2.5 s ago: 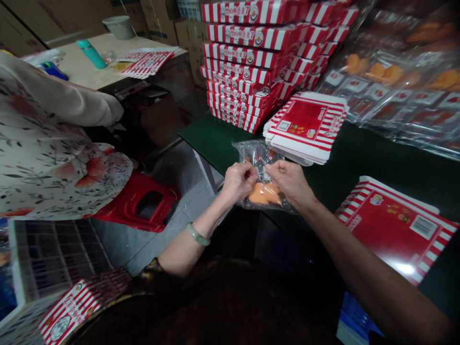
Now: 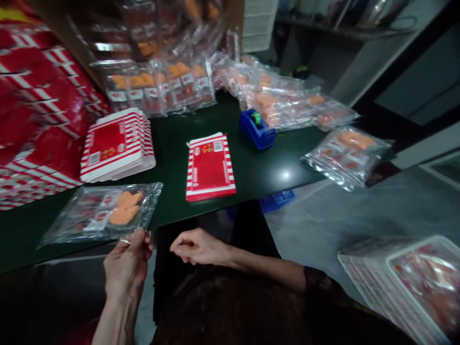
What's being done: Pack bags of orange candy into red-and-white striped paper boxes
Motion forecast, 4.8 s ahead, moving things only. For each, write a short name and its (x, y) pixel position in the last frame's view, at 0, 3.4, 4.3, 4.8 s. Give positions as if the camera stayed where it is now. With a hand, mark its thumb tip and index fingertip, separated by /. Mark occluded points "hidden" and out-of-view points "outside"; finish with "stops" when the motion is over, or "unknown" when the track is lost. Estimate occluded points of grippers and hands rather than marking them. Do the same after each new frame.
clear bag of orange candy: (104, 213) (132, 215) (115, 231) (108, 232)
left hand: (150, 228)/(143, 237) (168, 220)/(165, 232) (129, 255)/(147, 259) (116, 254)/(132, 262)
right hand: (177, 247)/(174, 252) (257, 196)/(257, 199) (152, 242)/(160, 246) (126, 260)/(148, 256)

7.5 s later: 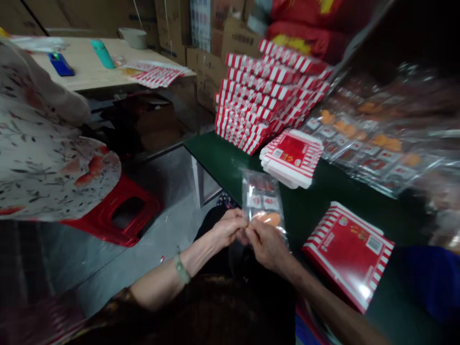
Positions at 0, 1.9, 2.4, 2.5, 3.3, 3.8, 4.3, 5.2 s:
clear bag of orange candy: (262, 203) (220, 111) (217, 122) (215, 125) (237, 176) (260, 206) (256, 200) (269, 192)
left hand: (251, 229)/(247, 223) (226, 112)/(226, 122) (225, 135)/(225, 136) (220, 142)/(223, 138) (263, 212)/(256, 198) (251, 197)/(242, 201) (259, 218)/(255, 229) (287, 209)/(283, 225)
right hand: (247, 229)/(249, 242) (232, 125)/(235, 128) (229, 129)/(241, 134) (228, 132)/(240, 138) (259, 203)/(254, 204) (259, 203)/(264, 191) (267, 208)/(267, 211) (286, 215)/(293, 216)

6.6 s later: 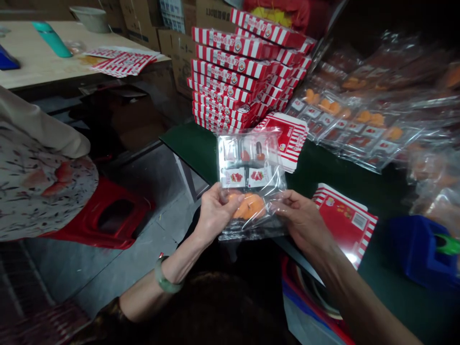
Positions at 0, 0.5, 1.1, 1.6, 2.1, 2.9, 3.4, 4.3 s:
clear bag of orange candy: (249, 186) (244, 183) (242, 187) (246, 168) (241, 186) stops
left hand: (246, 196)/(239, 192) (240, 192)/(234, 190) (241, 199)/(231, 194) (258, 194)/(248, 182) (259, 211)/(244, 190) (250, 207)/(242, 193) (247, 197)/(238, 202) (242, 195)/(240, 213)
right hand: (269, 206)/(279, 203) (270, 194)/(273, 194) (257, 205)/(266, 198) (278, 206)/(269, 195) (258, 215)/(256, 216) (258, 205)/(261, 206) (267, 204)/(254, 207) (247, 215)/(257, 205)

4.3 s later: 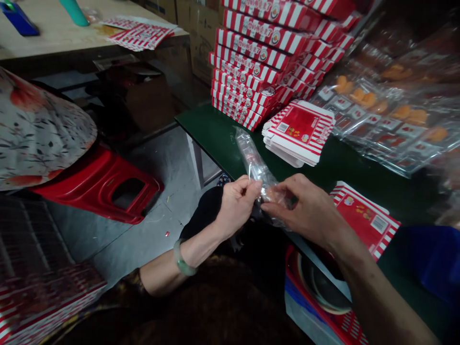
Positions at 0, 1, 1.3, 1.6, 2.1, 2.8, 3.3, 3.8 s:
clear bag of orange candy: (259, 175) (264, 182) (263, 179) (269, 169) (278, 215) (334, 254) (358, 288) (372, 324)
left hand: (262, 182)/(257, 200) (279, 170)/(264, 186) (275, 166)/(263, 185) (264, 159)/(260, 182) (291, 187)/(284, 169) (337, 230)/(329, 211) (352, 239)/(360, 221) (363, 288)/(369, 273)
right hand: (264, 203)/(275, 194) (282, 191)/(283, 189) (302, 180)/(295, 172) (283, 203)/(294, 186) (327, 194)/(306, 200) outside (406, 293)/outside (382, 307)/(370, 275)

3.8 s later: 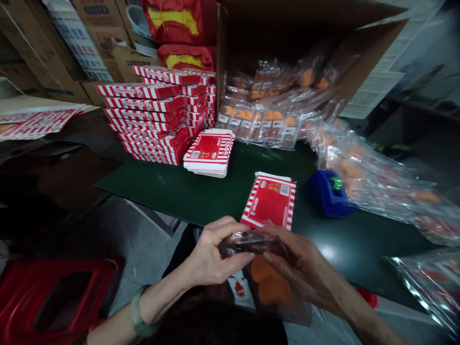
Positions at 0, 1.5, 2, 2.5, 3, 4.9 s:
clear bag of orange candy: (260, 271) hidden (392, 160) (391, 156) (390, 151) (381, 195)
red-and-white striped paper box: (270, 203) (271, 211) (276, 196) (278, 195) (276, 192) (255, 199)
left hand: (250, 249)/(253, 235) (272, 188)/(268, 181) (276, 180)/(269, 180) (267, 187)/(272, 181) (271, 189)/(256, 159) (270, 216)/(261, 198)

